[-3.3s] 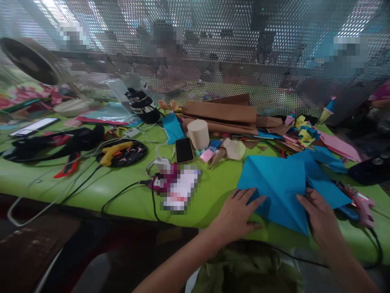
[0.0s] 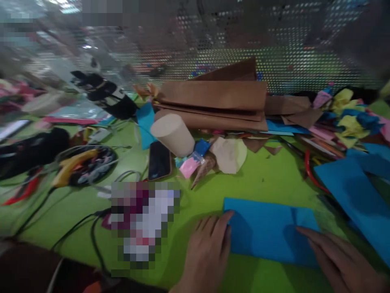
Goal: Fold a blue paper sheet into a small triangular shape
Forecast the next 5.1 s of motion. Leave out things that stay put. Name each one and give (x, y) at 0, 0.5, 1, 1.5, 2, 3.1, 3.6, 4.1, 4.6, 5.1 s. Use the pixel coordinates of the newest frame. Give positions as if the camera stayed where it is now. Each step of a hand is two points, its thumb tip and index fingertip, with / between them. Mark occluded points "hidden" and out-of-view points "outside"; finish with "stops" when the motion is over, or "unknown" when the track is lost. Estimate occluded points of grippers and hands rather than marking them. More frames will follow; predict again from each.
blue square paper sheet: (271, 231) (269, 231) (270, 229) (270, 229) (274, 232) (268, 241) (261, 270) (267, 275) (267, 276) (298, 262)
left hand: (227, 227)/(234, 212) (225, 229)/(231, 213) (227, 229)/(249, 217) outside/(277, 256) outside/(268, 248) (238, 248)/(237, 208) (230, 246)/(250, 233) (229, 256)/(239, 216) (203, 257)/(203, 206) (205, 258)/(261, 275)

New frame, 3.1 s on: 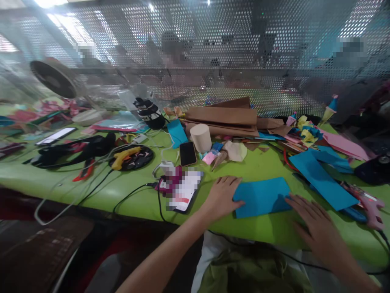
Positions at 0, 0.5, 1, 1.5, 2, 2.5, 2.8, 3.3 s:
blue square paper sheet: (263, 197) (259, 205) (262, 202) (261, 191) (281, 209) (280, 216) (282, 215) (275, 216)
left hand: (244, 202)/(242, 178) (240, 195)/(251, 185) (240, 198)/(245, 176) (228, 190)/(225, 167) (225, 203)/(258, 192) (282, 218)/(317, 220) (269, 210)/(275, 211) (258, 220)/(260, 220)
right hand: (291, 219)/(285, 200) (270, 192)/(254, 182) (268, 184)/(262, 185) (287, 188)/(281, 186) (301, 210)/(290, 208) unknown

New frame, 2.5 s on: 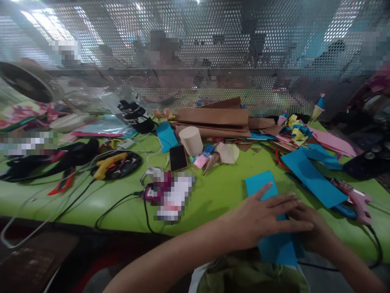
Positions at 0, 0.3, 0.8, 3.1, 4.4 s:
blue square paper sheet: (272, 220) (275, 218) (268, 218) (259, 198) (258, 198)
left hand: (274, 222)/(309, 222) (261, 214)/(268, 214) (251, 225)/(254, 224) (234, 206)/(237, 195) (233, 206)/(240, 195)

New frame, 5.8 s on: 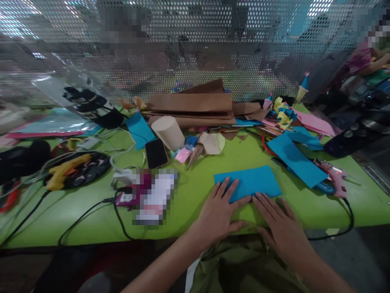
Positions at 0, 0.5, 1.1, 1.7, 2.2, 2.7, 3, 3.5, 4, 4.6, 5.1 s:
blue square paper sheet: (247, 184) (246, 186) (240, 184) (249, 185) (254, 177) (241, 203) (240, 205) (241, 208) (238, 187) stops
left hand: (248, 225)/(251, 197) (224, 229)/(228, 201) (237, 231)/(238, 204) (240, 193)/(239, 167) (232, 180)/(238, 183) (204, 207)/(217, 207) (202, 213)/(220, 200) (206, 216)/(220, 200) (209, 201)/(210, 203) (210, 188)/(213, 178) (237, 211)/(237, 190)
right hand: (259, 222)/(253, 199) (274, 221)/(271, 198) (258, 224)/(249, 205) (264, 188)/(262, 172) (272, 193)/(272, 169) (284, 207)/(263, 196) (281, 208)/(265, 199) (280, 209)/(268, 202) (280, 204)/(275, 199) (275, 198)/(269, 185) (271, 203)/(266, 189)

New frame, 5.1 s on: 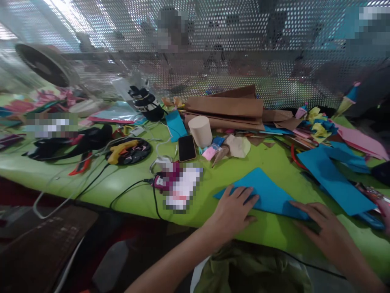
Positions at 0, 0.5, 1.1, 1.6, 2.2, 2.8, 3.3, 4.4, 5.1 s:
blue square paper sheet: (263, 194) (303, 186) (284, 175) (275, 183) (269, 194) (290, 188) (283, 177) (283, 184) (271, 183)
left hand: (257, 219)/(259, 197) (264, 189)/(260, 195) (274, 163)/(267, 170) (267, 164)/(264, 170) (264, 171)/(267, 172) (259, 183)/(271, 163) (257, 163)/(257, 167) (247, 156)/(257, 165) (257, 168)/(258, 172)
right hand: (297, 221)/(291, 204) (338, 197)/(346, 173) (295, 163)/(290, 162) (298, 150)/(288, 144) (296, 168)/(293, 163) (308, 150)/(311, 155) unknown

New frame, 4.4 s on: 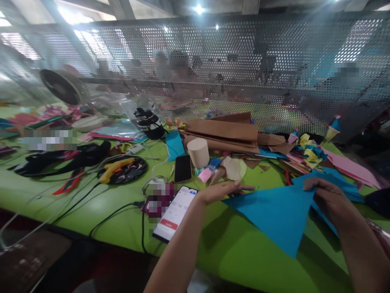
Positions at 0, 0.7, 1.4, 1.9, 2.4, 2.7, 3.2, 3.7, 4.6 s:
blue square paper sheet: (279, 213) (267, 211) (262, 221) (264, 217) (267, 217) (282, 209) (291, 197) (278, 181) (289, 191)
left hand: (242, 182)/(253, 190) (253, 194)/(254, 198) (253, 200)/(251, 206) (250, 196)/(250, 202) (253, 196)/(252, 201) (248, 194)/(246, 199) (247, 182)/(247, 183) (250, 184)/(249, 188) (252, 191)/(254, 190)
right hand: (307, 186)/(307, 188) (307, 182)/(302, 175) (279, 198)/(282, 204) (316, 181)/(315, 184) unknown

